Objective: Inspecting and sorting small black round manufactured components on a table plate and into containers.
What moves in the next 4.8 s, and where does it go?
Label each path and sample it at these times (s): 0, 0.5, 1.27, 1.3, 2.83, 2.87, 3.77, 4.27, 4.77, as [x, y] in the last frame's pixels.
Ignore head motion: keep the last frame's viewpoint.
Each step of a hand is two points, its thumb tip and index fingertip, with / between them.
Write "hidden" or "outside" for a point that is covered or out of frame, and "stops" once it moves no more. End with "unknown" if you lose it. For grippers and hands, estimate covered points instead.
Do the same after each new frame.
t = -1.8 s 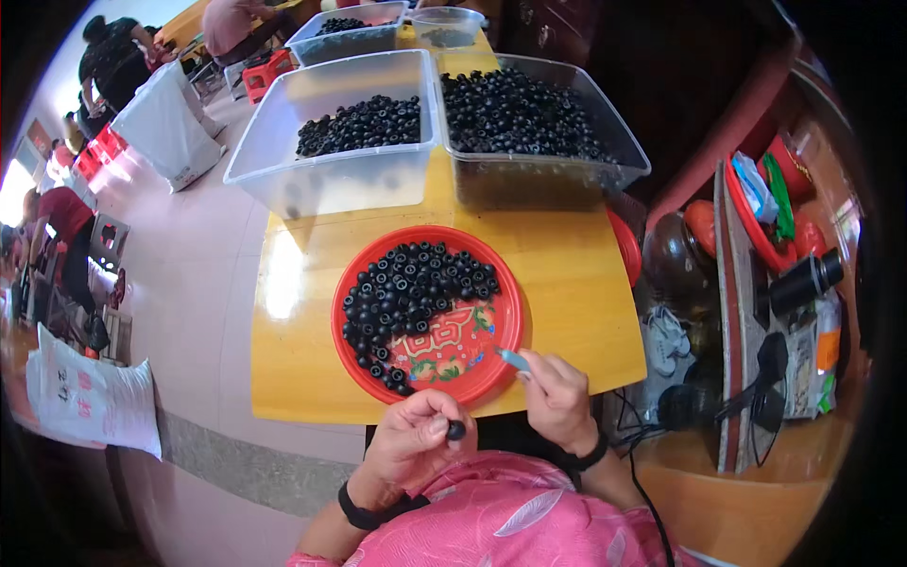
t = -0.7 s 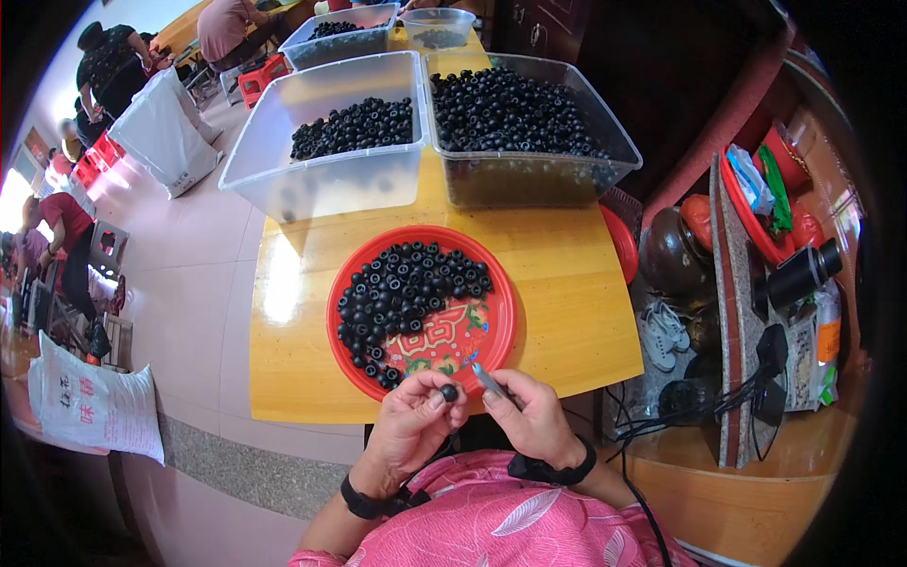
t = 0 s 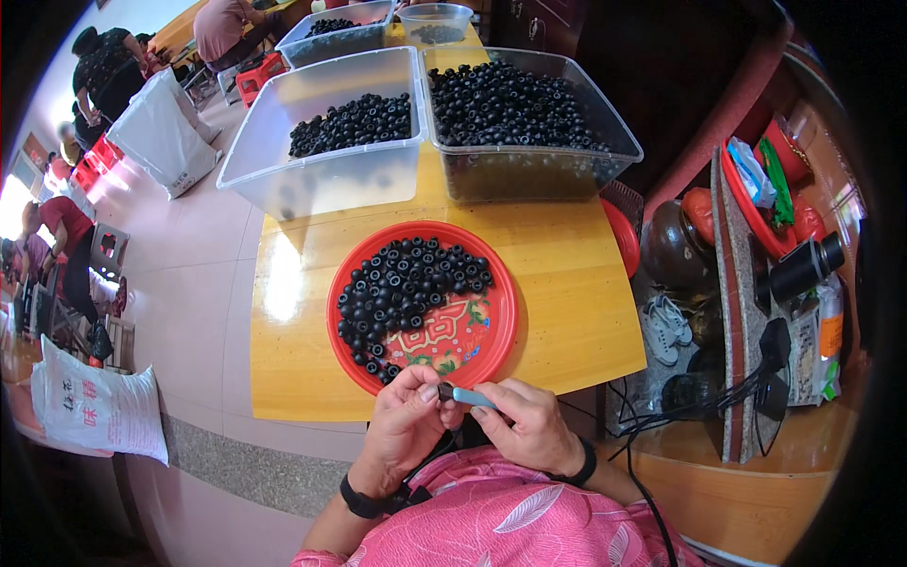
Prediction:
small blue-handled knife: [472, 398] [477, 393] [497, 360] [503, 363] [531, 343] [531, 343] [488, 387] [453, 420] [451, 418]
small black round component: [444, 391] [447, 394] [460, 429] [454, 421] hidden hidden hidden hidden hidden
left hand: [428, 391]/[433, 382] [431, 398]/[439, 386] [440, 422]/[448, 406] [444, 429]/[453, 413] [392, 368]/[389, 362] [393, 368]/[390, 362] [419, 408]/[419, 390] [409, 414]/[417, 395] [409, 416]/[418, 400]
right hand: [478, 413]/[481, 393] [486, 410]/[488, 385] [504, 387]/[506, 366] [510, 378]/[512, 358] [522, 356]/[519, 363] [522, 356]/[519, 363] [496, 402]/[493, 374] [471, 432]/[468, 402] [469, 432]/[465, 400]

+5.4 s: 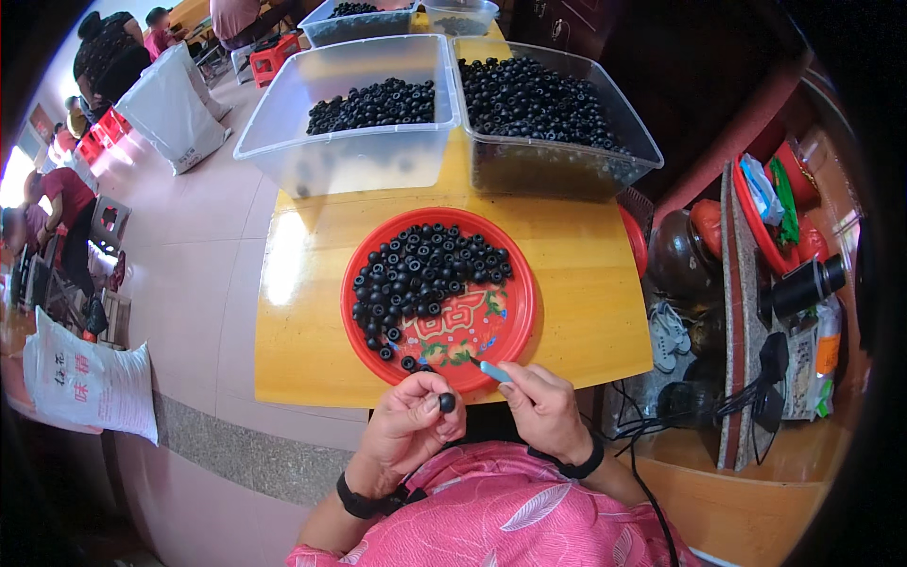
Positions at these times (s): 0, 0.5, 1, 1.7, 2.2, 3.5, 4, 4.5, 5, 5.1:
small blue-handled knife: [493, 371] [486, 383] [535, 360] [528, 369] [527, 369] [475, 402] [507, 370] [491, 381] [525, 364] [528, 361]
small black round component: [446, 403] [472, 405] hidden hidden hidden hidden hidden hidden hidden hidden
small black round component: [408, 363] [408, 363] [408, 363] [430, 371] [447, 377] [447, 392] [449, 400] [476, 402] [419, 64] hidden
left hand: [432, 406]/[444, 393] [460, 406]/[467, 394] [403, 240]/[412, 223] [415, 371]/[418, 356] [448, 385]/[446, 367] [433, 398]/[438, 383] [437, 408]/[443, 392] [461, 404]/[466, 392] [391, 183]/[398, 150] [431, 274]/[435, 255]
right hand: [506, 391]/[507, 367] [477, 404]/[469, 391] [526, 378]/[518, 372] [518, 381]/[513, 376] [523, 381]/[514, 375] [490, 417]/[493, 391] [519, 384]/[522, 365] [479, 407]/[478, 393] [519, 382]/[511, 382] [521, 381]/[513, 382]

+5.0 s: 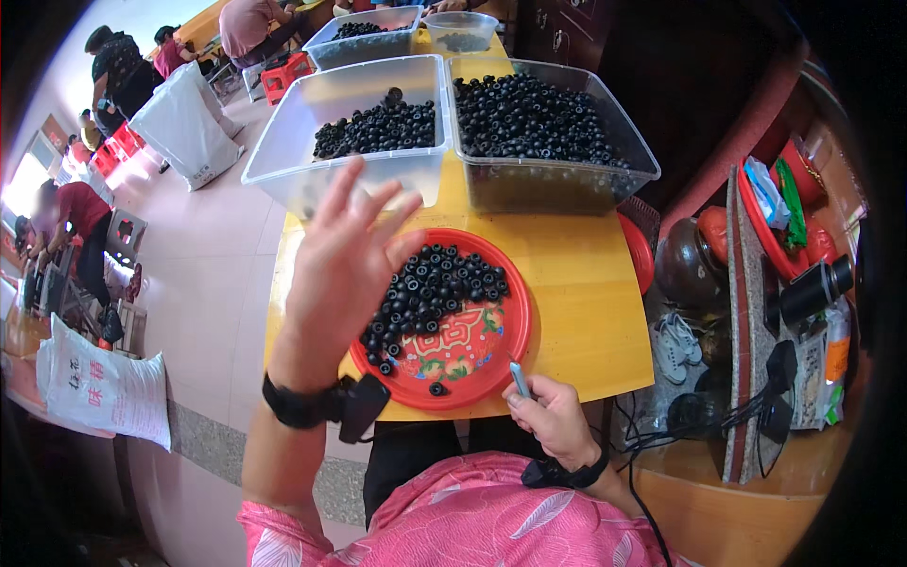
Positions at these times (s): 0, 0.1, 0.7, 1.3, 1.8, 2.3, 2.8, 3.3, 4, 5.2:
small blue-handled knife: [519, 380] [522, 377] [522, 381] [509, 389] [478, 412] [472, 416] [466, 421] [468, 419] [497, 388] [546, 362]
small black round component: [438, 388] [438, 388] [436, 393] [434, 398] [431, 404] [435, 409] [433, 410] [437, 409] [448, 428] hidden
left hand: [372, 213]/[384, 178] [418, 296]/[424, 277] [448, 387]/[440, 375] [444, 408]/[438, 391] [434, 415]/[433, 395] [433, 421]/[433, 404] [432, 421]/[433, 404] [427, 418]/[439, 402] [441, 433]/[457, 425] [400, 261]/[405, 243]
right hand: [512, 398]/[505, 398] [515, 397]/[508, 397] [510, 393]/[507, 395] [515, 402]/[509, 395] [490, 425]/[488, 402] unknown

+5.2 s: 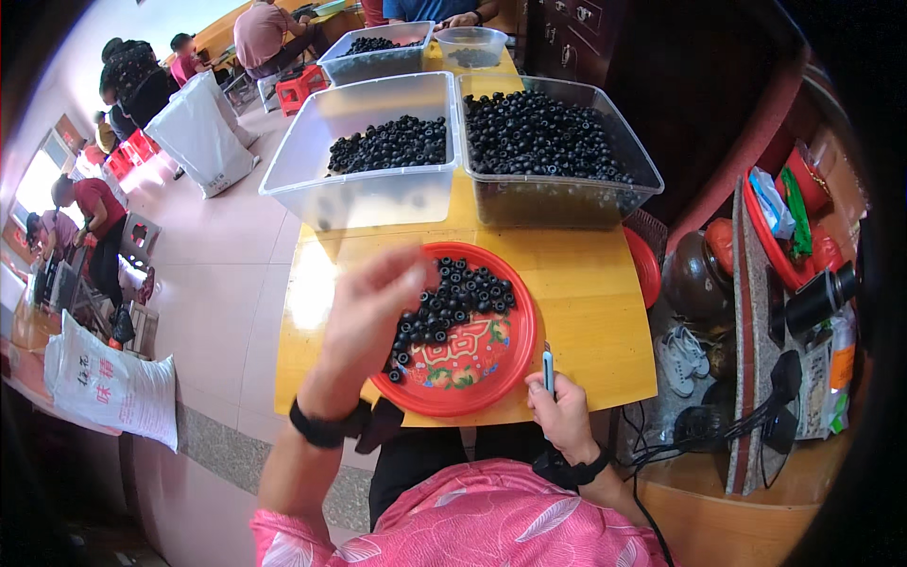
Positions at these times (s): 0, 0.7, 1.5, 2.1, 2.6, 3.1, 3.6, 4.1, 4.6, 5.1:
small blue-handled knife: [548, 371] [556, 368] [500, 384] [468, 407] [468, 410] [497, 380] [489, 391] [491, 408] [485, 409] [505, 390]
small black round component: [395, 376] [413, 380] [435, 385] [445, 397] [445, 399] [454, 403] [472, 411] [467, 397] [463, 400] [461, 402]
left hand: [409, 273]/[414, 256] [417, 363]/[414, 361] [425, 393]/[433, 376] [432, 402]/[438, 387] [432, 404]/[438, 390] [442, 406]/[448, 395] [465, 410]/[470, 400] [456, 398]/[461, 386] [452, 405]/[459, 393] [459, 409]/[463, 388]
right hand: [532, 385]/[526, 385] [538, 382]/[533, 384] [509, 398]/[506, 376] [484, 420]/[483, 392] [483, 419]/[481, 393] [503, 392]/[504, 375] [478, 408]/[474, 398] [504, 420]/[503, 393] [501, 416]/[502, 387] [492, 400]/[493, 397]

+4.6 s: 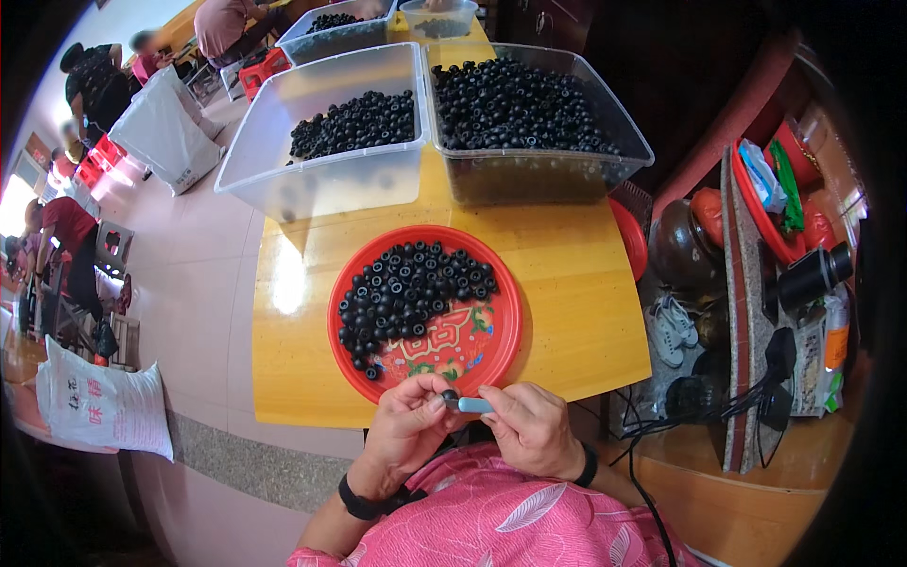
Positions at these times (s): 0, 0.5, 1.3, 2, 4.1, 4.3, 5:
small blue-handled knife: [473, 405] [494, 385] [517, 376] [520, 373] [460, 406] [507, 366] [504, 370]
small black round component: [373, 373] [373, 373] [373, 373] hidden [430, 399] [431, 408] [470, 393]
left hand: [438, 406]/[445, 391] [446, 409]/[449, 386] [309, 180]/[331, 161] [380, 375]/[378, 359] [419, 410]/[433, 397] [422, 415]/[432, 405] [459, 380]/[463, 376]
right hand: [491, 411]/[490, 382] [481, 397]/[482, 392] [507, 392]/[501, 395] [509, 388]/[507, 394] [478, 414]/[476, 387] [514, 383]/[518, 358] [498, 385]/[489, 383]

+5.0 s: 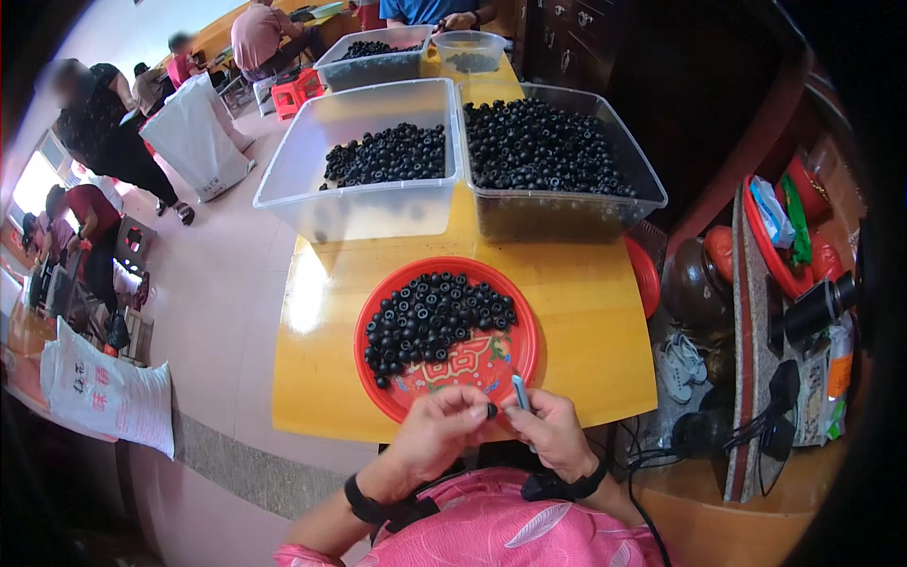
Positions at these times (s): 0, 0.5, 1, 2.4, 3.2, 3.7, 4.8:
small blue-handled knife: [522, 394] [553, 386] [549, 391] [473, 425] [515, 394] [497, 401] [545, 397]
small black round component: hidden hidden hidden [447, 414] [443, 446] [475, 421] hidden
left hand: [481, 399]/[484, 395] [388, 309]/[386, 301] [412, 362]/[405, 351] [435, 417]/[442, 406] [433, 449]/[443, 439] [462, 421]/[467, 410] [455, 387]/[451, 369]
right hand: [515, 408]/[507, 406] [540, 401]/[533, 403] [534, 402]/[530, 404] [486, 439]/[490, 418] [520, 412]/[523, 393] [483, 419]/[482, 407] [530, 406]/[527, 405]

